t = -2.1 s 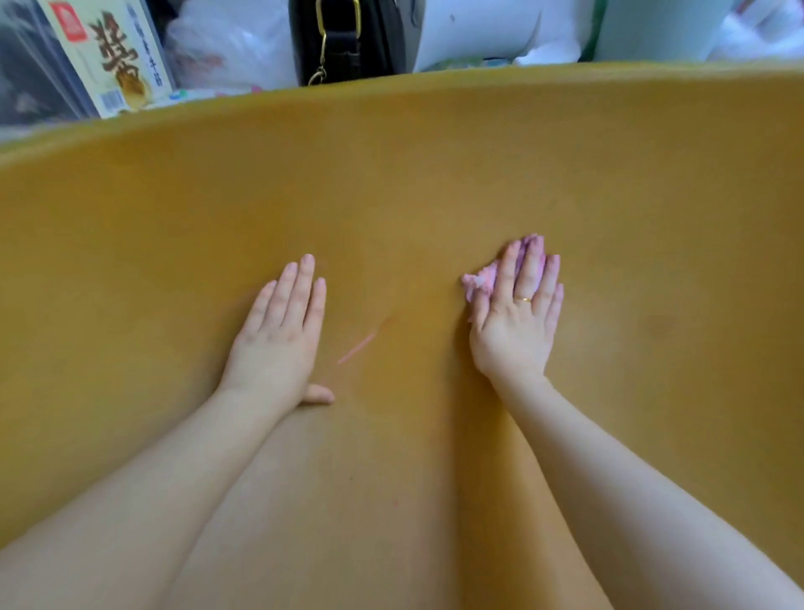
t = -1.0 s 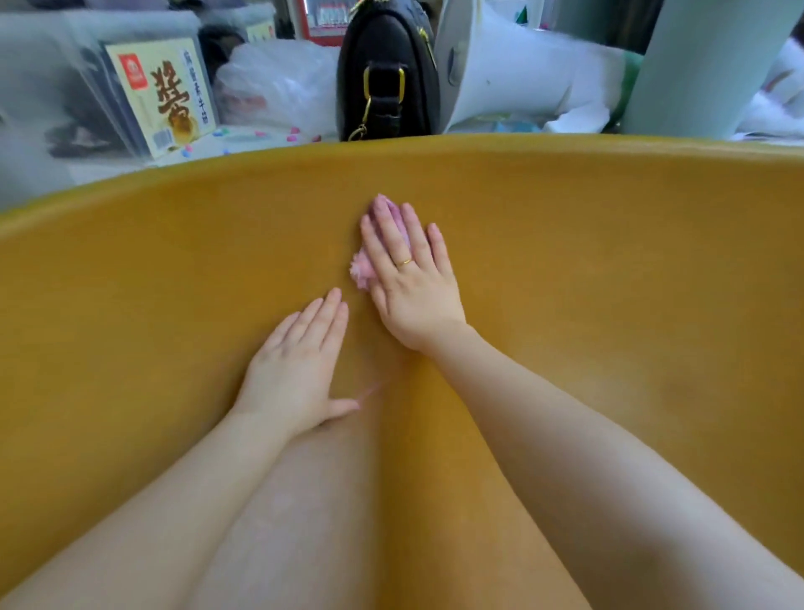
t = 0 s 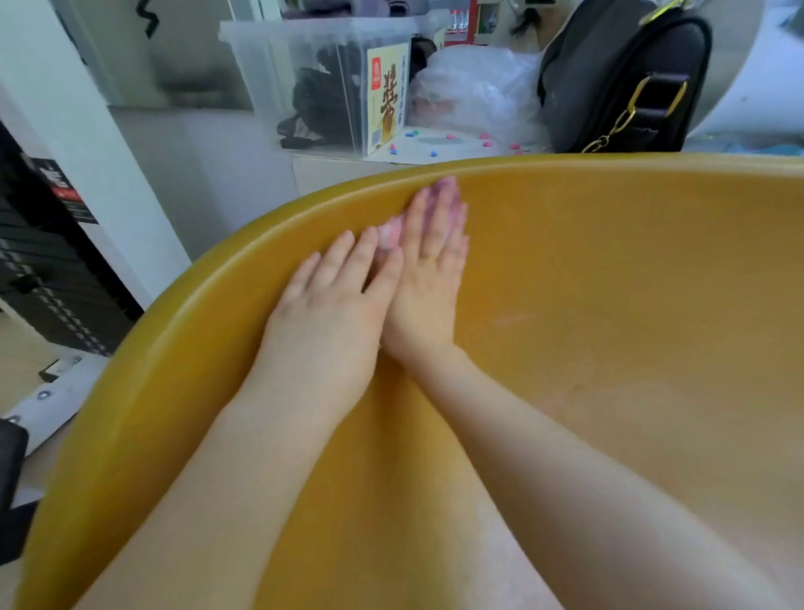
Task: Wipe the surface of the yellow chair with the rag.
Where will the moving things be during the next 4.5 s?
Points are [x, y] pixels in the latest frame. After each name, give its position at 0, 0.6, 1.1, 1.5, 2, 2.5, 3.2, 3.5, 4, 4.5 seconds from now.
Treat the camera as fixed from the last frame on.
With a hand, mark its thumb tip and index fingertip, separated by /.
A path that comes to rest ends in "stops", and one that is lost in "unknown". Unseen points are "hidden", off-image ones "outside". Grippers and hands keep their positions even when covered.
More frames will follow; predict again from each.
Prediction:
pink rag: [420, 220] [341, 253] [421, 189] [393, 255] [398, 341] [428, 368] [462, 394] [535, 325] [503, 434] [608, 313]
left hand: [386, 303]/[400, 208] [295, 243]/[280, 161] [288, 245]/[283, 167] [331, 306]/[287, 206] [389, 400]/[374, 260] [394, 431]/[382, 283] [413, 434]/[412, 292] [437, 460]/[435, 319] [461, 538]/[421, 378] [478, 480]/[452, 351]
right hand: [385, 242]/[432, 194] [295, 286]/[341, 218] [370, 226]/[416, 187] [382, 267]/[408, 214] [390, 363]/[390, 305] [415, 389]/[428, 333] [464, 416]/[464, 363] [491, 373]/[521, 321] [507, 476]/[506, 409] [549, 372]/[569, 320]

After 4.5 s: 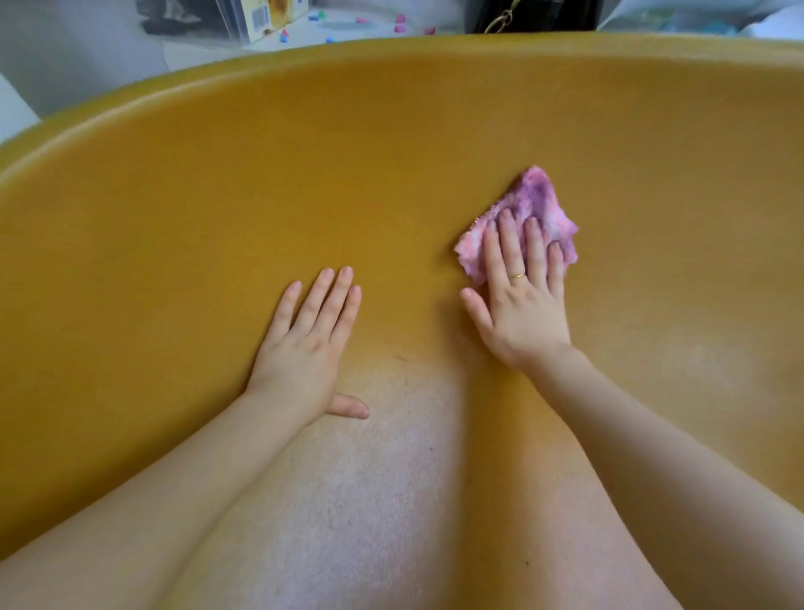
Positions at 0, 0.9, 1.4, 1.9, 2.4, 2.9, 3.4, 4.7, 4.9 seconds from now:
pink rag: [518, 230] [332, 448] [428, 370] [475, 375] [460, 512] outside [585, 486] [557, 350] [528, 418]
left hand: [382, 399]/[348, 275] [325, 470]/[321, 316] [345, 517]/[328, 361] [369, 538]/[354, 380] [409, 564]/[389, 408] [426, 564]/[408, 412] [479, 597]/[458, 440] [494, 450]/[501, 314] [494, 447]/[479, 330]
right hand: [456, 294]/[482, 239] [297, 535]/[313, 432] [404, 414]/[407, 369] [450, 419]/[458, 353] [465, 522]/[448, 461] outside/[447, 583] [561, 540]/[541, 486] [517, 387]/[515, 335] [509, 448]/[499, 397]

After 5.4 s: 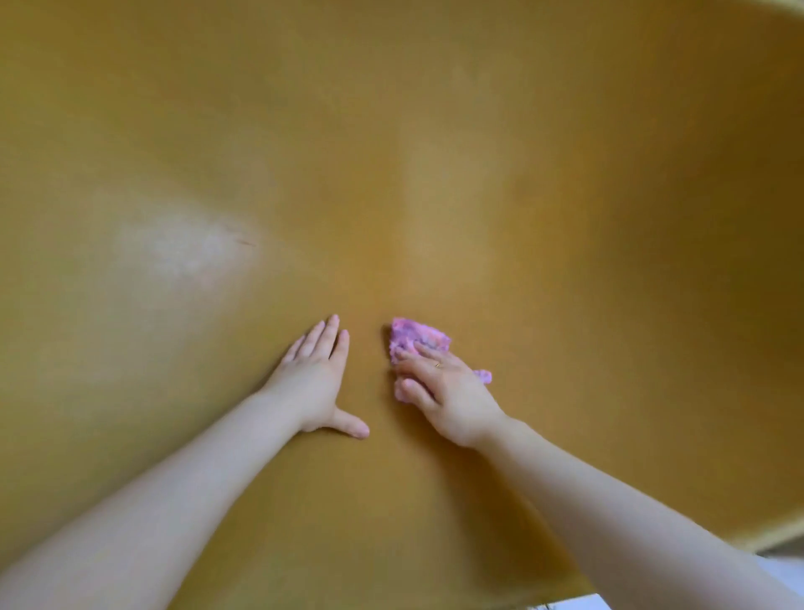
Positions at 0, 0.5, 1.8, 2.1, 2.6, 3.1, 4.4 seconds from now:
pink rag: [423, 351] [464, 336] [464, 583] [460, 466] [525, 343] [423, 299] [567, 509]
left hand: [371, 424]/[343, 318] [370, 427]/[346, 327] [307, 573]/[287, 483] [340, 488]/[334, 425] [377, 436]/[356, 328] [389, 430]/[365, 318] [516, 538]/[465, 431]
right hand: [402, 384]/[394, 367] [466, 354]/[455, 352] [523, 522]/[518, 531] [458, 471]/[446, 469] [500, 355]/[515, 321] [408, 318]/[408, 285] [581, 546]/[569, 544]

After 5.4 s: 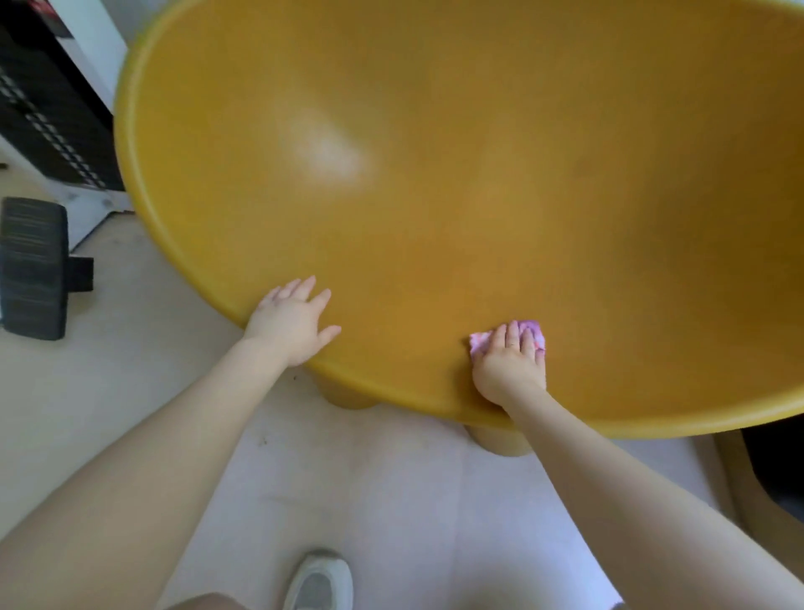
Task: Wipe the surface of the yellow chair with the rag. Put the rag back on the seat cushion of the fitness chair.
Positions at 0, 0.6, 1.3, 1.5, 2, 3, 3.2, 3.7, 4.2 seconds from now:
pink rag: [510, 341] [372, 253] [318, 160] [331, 155] [292, 195] [234, 292] [304, 341] [368, 257] hidden
left hand: [336, 316]/[325, 275] [301, 212]/[306, 165] [276, 229]/[271, 145] [278, 230]/[272, 144] [279, 225]/[272, 138] [177, 255]/[183, 214] [195, 288]/[210, 244] [251, 223]/[295, 151] unknown
right hand: [476, 339]/[497, 321] [378, 242]/[376, 231] [308, 173]/[307, 162] [340, 172]/[331, 146] [308, 210]/[284, 187] [250, 319]/[228, 290] [323, 371]/[297, 339] [383, 224]/[351, 222] unknown

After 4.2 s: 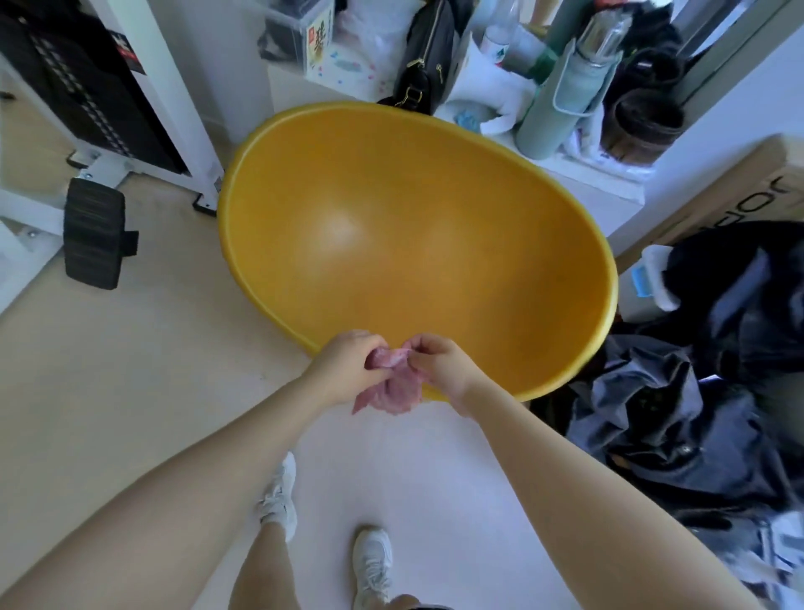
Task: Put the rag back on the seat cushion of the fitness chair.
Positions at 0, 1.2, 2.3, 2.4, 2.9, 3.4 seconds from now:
pink rag: [391, 380] hidden hidden hidden outside outside

